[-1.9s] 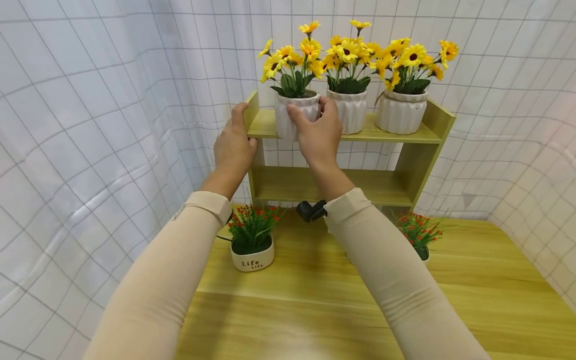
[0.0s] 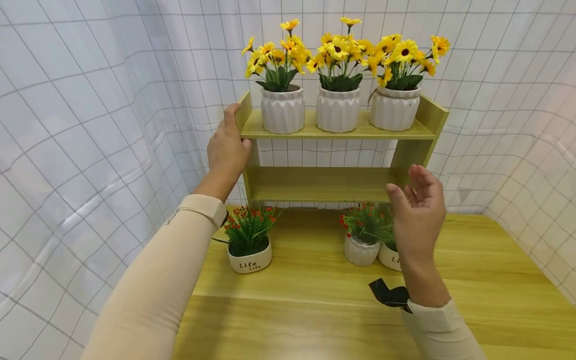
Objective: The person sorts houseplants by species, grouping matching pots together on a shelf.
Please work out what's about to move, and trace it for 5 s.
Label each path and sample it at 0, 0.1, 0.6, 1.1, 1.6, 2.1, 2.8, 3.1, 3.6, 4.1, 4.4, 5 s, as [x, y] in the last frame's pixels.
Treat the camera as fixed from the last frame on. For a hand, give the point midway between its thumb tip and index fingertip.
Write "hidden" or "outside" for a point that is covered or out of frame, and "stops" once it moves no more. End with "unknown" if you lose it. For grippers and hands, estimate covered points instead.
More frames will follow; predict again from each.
oval 'Life' pot of red flowers: [392, 251] [392, 251] [392, 251] [392, 251] [392, 251] [403, 247] [407, 247] [415, 243] [431, 229] [424, 212] [408, 201] [390, 188]
right hand: [393, 175] [411, 183] [454, 229] [427, 246] [411, 248] [408, 247] [411, 246] [419, 243] [434, 231] [432, 214] [418, 202] [399, 186]

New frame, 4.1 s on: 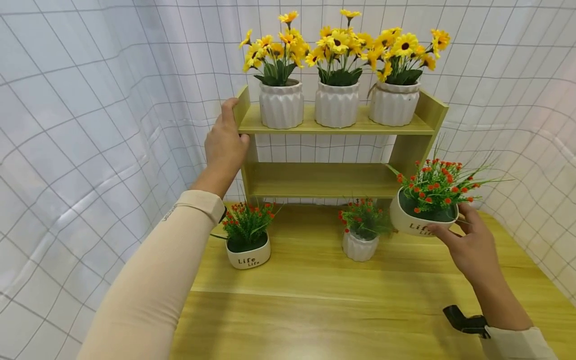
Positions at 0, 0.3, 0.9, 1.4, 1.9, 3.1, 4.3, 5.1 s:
oval 'Life' pot of red flowers: [426, 208] [410, 198] [392, 184] [383, 180] [381, 175] [378, 169] stops
right hand: [430, 210] [417, 198] [398, 182] [386, 177] [385, 172] [386, 169] [416, 187] [385, 246]

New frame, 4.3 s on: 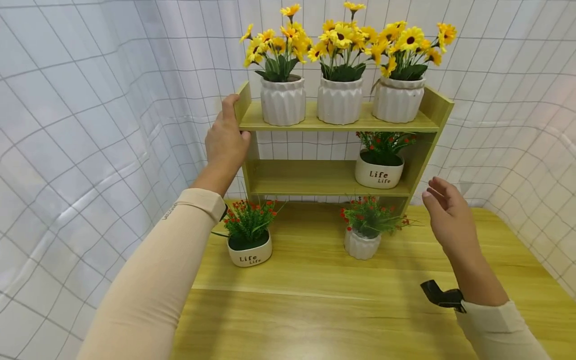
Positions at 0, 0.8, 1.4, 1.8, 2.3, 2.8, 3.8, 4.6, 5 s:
white ribbed pot of red flowers: [363, 233] [363, 233] [363, 233] [364, 234] [364, 232] [364, 232] [372, 232] [371, 203] [357, 186]
right hand: [420, 185] [387, 244] [365, 240] [361, 238] [359, 234] [359, 232] [368, 235] [365, 207] [353, 188]

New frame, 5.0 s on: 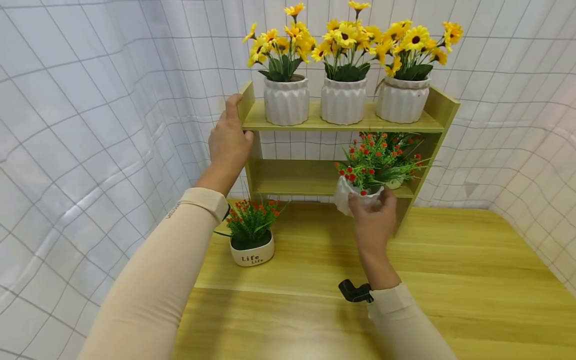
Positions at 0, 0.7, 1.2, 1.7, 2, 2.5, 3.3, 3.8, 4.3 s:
white ribbed pot of red flowers: [360, 187] [342, 173] [336, 167] [331, 163] stops
right hand: [356, 189] [335, 173] [329, 165] [324, 161] [325, 159] [317, 182] [273, 232] [258, 243] [255, 239]

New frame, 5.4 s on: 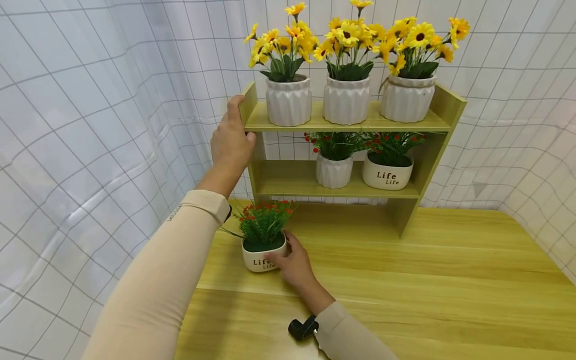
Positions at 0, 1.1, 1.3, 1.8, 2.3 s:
oval 'Life' pot of red flowers: [264, 246] [297, 197] [294, 188] [289, 179] [288, 170]
right hand: [265, 240] [301, 195] [297, 185] [293, 176] [288, 170]

